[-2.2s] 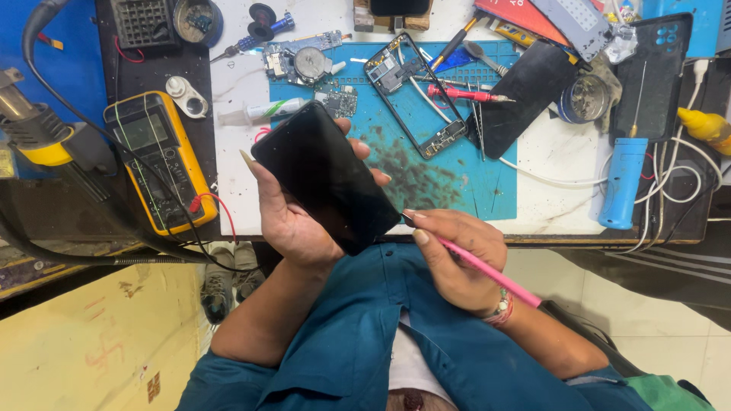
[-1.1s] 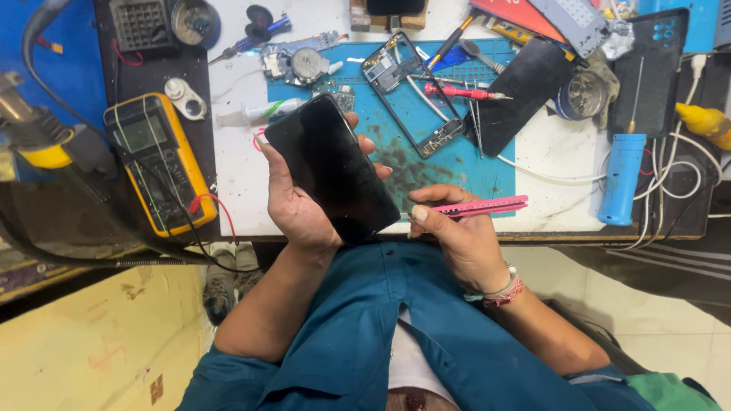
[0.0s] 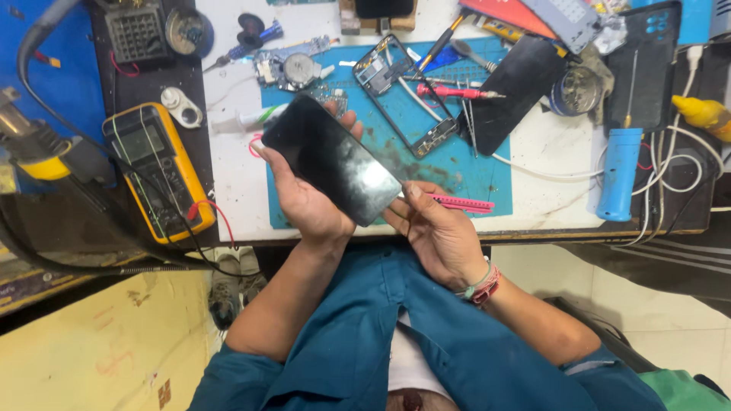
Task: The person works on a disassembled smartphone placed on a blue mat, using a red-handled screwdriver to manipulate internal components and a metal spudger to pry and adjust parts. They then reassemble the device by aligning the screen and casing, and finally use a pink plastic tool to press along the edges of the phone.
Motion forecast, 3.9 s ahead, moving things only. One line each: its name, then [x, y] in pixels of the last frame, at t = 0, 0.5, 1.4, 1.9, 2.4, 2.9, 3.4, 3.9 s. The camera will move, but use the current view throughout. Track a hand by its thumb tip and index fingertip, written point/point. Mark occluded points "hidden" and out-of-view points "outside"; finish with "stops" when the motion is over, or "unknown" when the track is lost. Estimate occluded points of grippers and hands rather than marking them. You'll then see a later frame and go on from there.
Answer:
black smartphone: [331, 160] [358, 162] [343, 194] [373, 186] [371, 209] [367, 214] stops
pink plastic blade tool: [452, 202] [484, 171] [446, 197] [452, 245] [423, 271] [424, 286] [422, 294] [417, 301]
phone motherboard with orange flex cable: hidden hidden hidden hidden [387, 233] [384, 245] stops
left hand: [260, 150]/[306, 103] [289, 153]/[318, 117] [288, 175]/[302, 132] [311, 186]/[312, 148] [364, 234]/[374, 225] [359, 251]/[372, 242] [362, 248]/[380, 238] [373, 251]/[378, 241]
right hand: [420, 191]/[407, 189] [432, 171]/[433, 160] [458, 212]/[397, 190] [431, 215]/[431, 191] [411, 245]/[408, 212] [407, 256]/[404, 233] [402, 254]/[397, 241] [397, 261]/[393, 247]

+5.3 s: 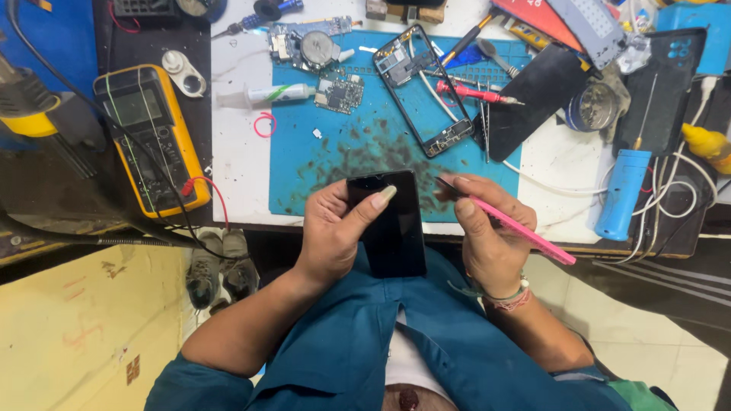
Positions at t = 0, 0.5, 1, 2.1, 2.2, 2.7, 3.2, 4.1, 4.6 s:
black smartphone: [389, 225] [394, 226] [395, 229] [403, 233] [402, 232] [401, 235] [415, 212] [412, 190] [407, 190]
pink plastic blade tool: [508, 223] [501, 232] [484, 248] [490, 278] [486, 281] [525, 213] [528, 183] [512, 170] [507, 195]
phone motherboard with orange flex cable: hidden hidden hidden hidden hidden hidden [417, 202] [401, 162] [404, 162]
left hand: [383, 198]/[391, 186] [366, 200]/[396, 185] [358, 196]/[398, 189] [358, 221]/[406, 202] [362, 224]/[407, 204] [359, 219]/[409, 204] [371, 206]/[424, 202] [376, 174]/[424, 156] [366, 184]/[415, 155]
right hand: [462, 206]/[461, 183] [449, 202]/[450, 187] [440, 197]/[440, 188] [445, 212]/[451, 209] [444, 212]/[449, 210] [454, 206]/[450, 194] [482, 199]/[478, 190] [453, 192]/[459, 185] [446, 197]/[451, 185]

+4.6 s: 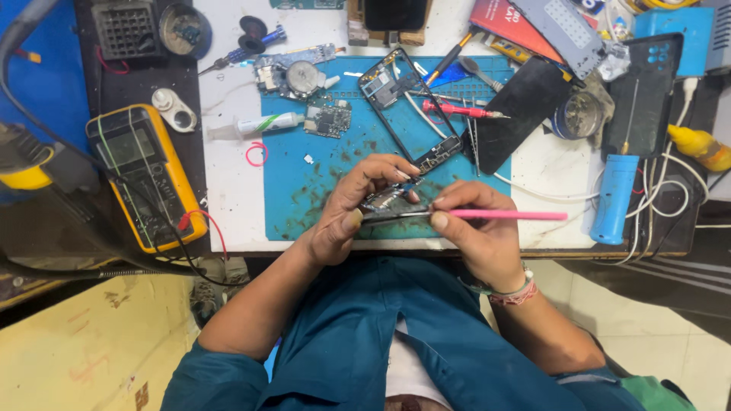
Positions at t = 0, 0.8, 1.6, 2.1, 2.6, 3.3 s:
black smartphone: [397, 216] [382, 246] [377, 252] [382, 244] [392, 230] [422, 225]
pink plastic blade tool: [497, 215] [491, 254] [487, 258] [492, 253] [491, 243] [499, 293]
phone motherboard with orange flex cable: [392, 192] [364, 178] [334, 142] [315, 128] [307, 135] [307, 135]
left hand: [354, 218]/[403, 181] [354, 176]/[363, 134] [334, 146]/[335, 122] [302, 125]/[283, 107] [397, 254]/[380, 234] [427, 236]/[428, 232]
right hand: [436, 218]/[441, 206] [405, 260]/[409, 240] [401, 268]/[406, 246] [405, 262]/[409, 238] [409, 238]/[419, 219] [436, 252]/[452, 251]

